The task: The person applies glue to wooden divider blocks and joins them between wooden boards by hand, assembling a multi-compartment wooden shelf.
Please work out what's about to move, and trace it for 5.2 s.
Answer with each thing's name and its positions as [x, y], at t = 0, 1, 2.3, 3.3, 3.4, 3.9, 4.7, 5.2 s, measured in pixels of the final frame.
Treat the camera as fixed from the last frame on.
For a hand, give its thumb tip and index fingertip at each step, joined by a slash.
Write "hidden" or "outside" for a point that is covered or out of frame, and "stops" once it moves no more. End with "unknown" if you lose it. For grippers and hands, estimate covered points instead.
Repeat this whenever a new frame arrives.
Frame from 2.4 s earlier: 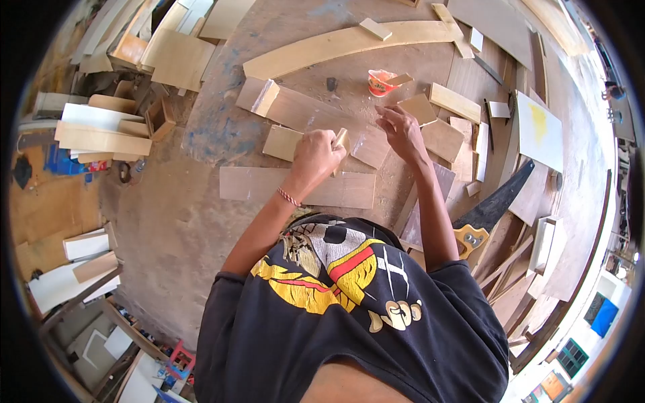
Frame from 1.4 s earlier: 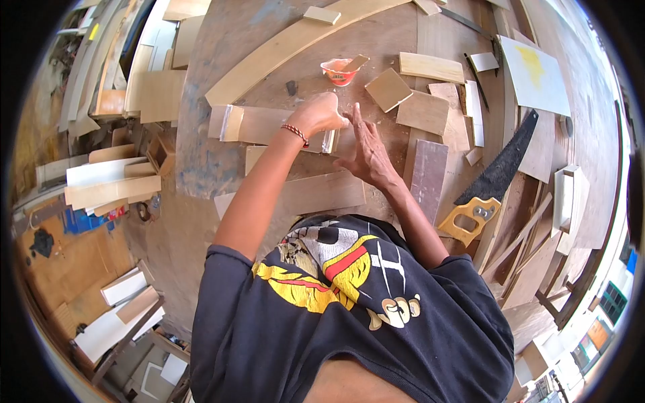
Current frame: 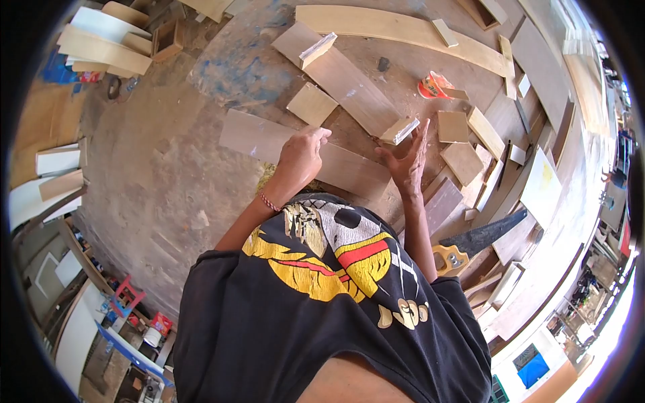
left hand: [316, 142]/[326, 133] [303, 147]/[309, 139] [363, 127]/[357, 105] [272, 71]/[282, 50] [275, 70]/[287, 47] [280, 72]/[292, 53] [271, 56]/[279, 45] [283, 79]/[296, 49]
right hand: [376, 150]/[430, 120] [380, 151]/[434, 126] [388, 153]/[438, 134] [306, 84]/[361, 50] [299, 78]/[360, 42] [298, 73]/[352, 37] [306, 90]/[353, 45] [306, 86]/[357, 47]

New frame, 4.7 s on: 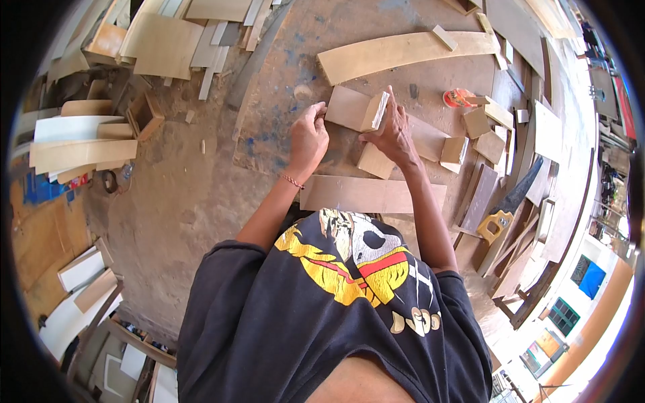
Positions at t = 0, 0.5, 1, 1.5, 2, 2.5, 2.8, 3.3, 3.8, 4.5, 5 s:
small plywood divider block: [375, 161] [375, 161] [375, 161] [407, 173] [443, 156] [455, 154] [459, 155] [458, 153] [435, 160] [426, 139] [447, 156]
left hand: [320, 117]/[322, 104] [342, 137]/[347, 107] [351, 156]/[352, 145] [382, 170]/[385, 160] [436, 182]/[442, 134] [446, 172]/[455, 136] [449, 169]/[459, 138] [447, 167]/[459, 132] [437, 158]/[419, 130] [404, 146]/[393, 137] [435, 177]/[450, 136]
right hand: [362, 139]/[392, 87] [362, 135]/[395, 87] [400, 157]/[413, 148] [413, 182]/[416, 176] [434, 177]/[444, 171] [459, 184]/[464, 176] [457, 171]/[469, 156] [452, 169]/[463, 152] [453, 185]/[465, 171] [406, 151]/[443, 118] [418, 177]/[465, 146]

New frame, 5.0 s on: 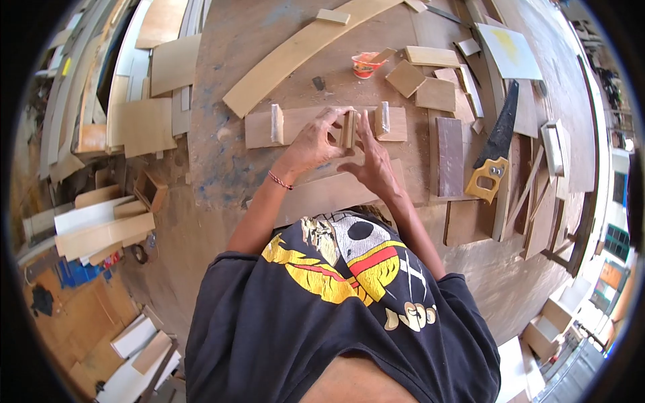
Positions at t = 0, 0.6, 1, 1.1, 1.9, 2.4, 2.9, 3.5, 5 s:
small plywood divider block: [349, 130] [373, 117] [377, 119] [377, 119] [375, 120] [375, 119] [376, 119] [376, 120] [318, 143]
left hand: [352, 157]/[351, 108] [377, 140]/[373, 101] [382, 141]/[377, 102] [381, 141]/[377, 102] [378, 142]/[367, 96] [380, 141]/[372, 102] [377, 139]/[371, 100] [379, 143]/[372, 90] [302, 146]/[310, 144]
right hand: [340, 163]/[368, 109] [397, 139]/[406, 116] [389, 137]/[397, 113] [389, 138]/[397, 113] [387, 138]/[395, 113] [386, 139]/[395, 112] [386, 140]/[392, 112] [393, 143]/[402, 114] [353, 120]/[359, 95]

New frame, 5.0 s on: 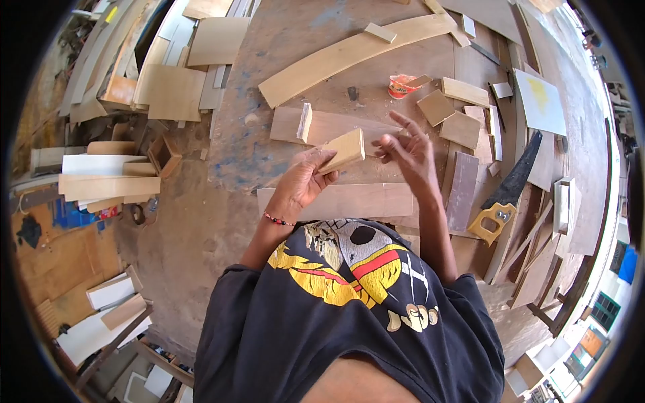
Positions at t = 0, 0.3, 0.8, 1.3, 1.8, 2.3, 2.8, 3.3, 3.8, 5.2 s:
small plywood divider block: [343, 150] [359, 131] [375, 83] [390, 67] [392, 69] [389, 71] [391, 75] [393, 77] [387, 80] [348, 151]
flat wooden glue spreader stick: [418, 82] [418, 82] [415, 85] [410, 84] [407, 85] [407, 85] [412, 86] [416, 87] [425, 86] [433, 91]
left hand: [327, 149]/[335, 149] [346, 133]/[351, 136] [367, 83]/[372, 83] [386, 69]/[393, 68] [385, 68]/[394, 68] [381, 69]/[390, 70] [384, 72]/[392, 73] [388, 76]/[395, 76] [383, 80]/[391, 82] [346, 155]/[327, 140]
right hand: [381, 136]/[391, 114] [420, 92]/[441, 81] [414, 89]/[414, 85] [418, 85]/[419, 82] [416, 84]/[415, 80] [416, 84]/[414, 83] [415, 83]/[417, 84] [420, 88]/[420, 85] [431, 82]/[433, 80] [406, 127]/[425, 87]

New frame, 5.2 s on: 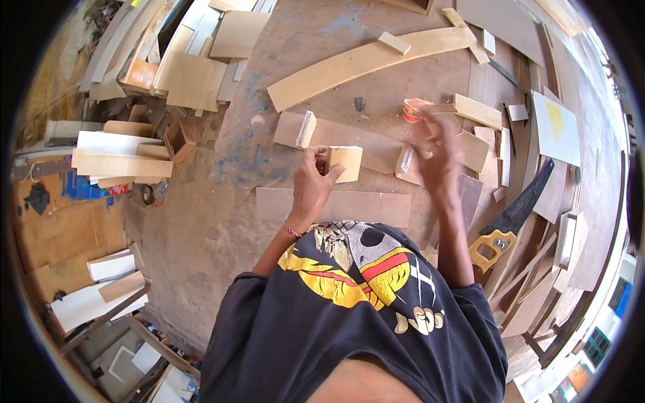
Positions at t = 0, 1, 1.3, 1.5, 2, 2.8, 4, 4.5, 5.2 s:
small plywood divider block: [306, 130] [292, 130] [293, 131] [299, 136] [301, 133] stops
small plywood divider block: [345, 163] [344, 153] [347, 151] [346, 151] [346, 152] [347, 151] [313, 135] [314, 135] [358, 155]
left hand: [341, 167]/[325, 150] [290, 124]/[276, 104] [295, 137]/[276, 113] [302, 142]/[283, 119] [305, 140]/[285, 118] [306, 139]/[288, 116] [304, 138]/[303, 128] [304, 137]/[303, 128] [297, 136]/[285, 121]
right hand: [403, 146]/[426, 106] [326, 169]/[370, 139] [330, 166]/[374, 137] [328, 167]/[373, 137] [330, 169]/[372, 136] [330, 170]/[373, 135] [299, 154]/[335, 111] [306, 153]/[337, 113] [383, 157]/[354, 143]

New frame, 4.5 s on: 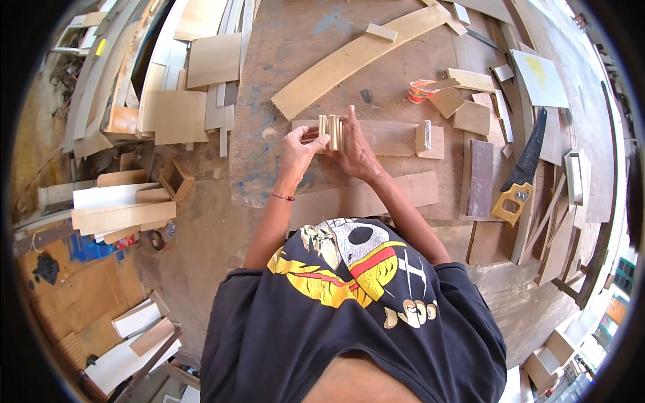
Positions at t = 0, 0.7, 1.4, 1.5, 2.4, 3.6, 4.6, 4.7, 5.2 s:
small plywood divider block: [336, 133] [385, 142] [387, 139] [395, 128] [396, 61] [398, 97] [403, 88] [400, 86] [410, 60]
orange plastic glue cup: [420, 92] [420, 92] [420, 92] [420, 92] [404, 98] [389, 133] [406, 121] [403, 118] [403, 84]
flat wooden glue spreader stick: [443, 85] [443, 85] [443, 85] [443, 85] [442, 80] [436, 124] [433, 132] [438, 132] [457, 100]
left hand: [327, 136]/[322, 129] [321, 136]/[303, 126] [388, 147]/[380, 139] [393, 134]/[385, 127] [419, 105]/[403, 63] [410, 129]/[400, 107] [407, 113]/[403, 98] [412, 114]/[401, 96] [423, 89]/[410, 70]
right hand: [330, 153]/[355, 106] [410, 138]/[377, 132] [455, 145]/[426, 151] [463, 124]/[456, 122] [447, 75]/[438, 75] [440, 140]/[444, 128] [443, 132]/[438, 132] [445, 133]/[440, 132] [473, 110]/[468, 109]

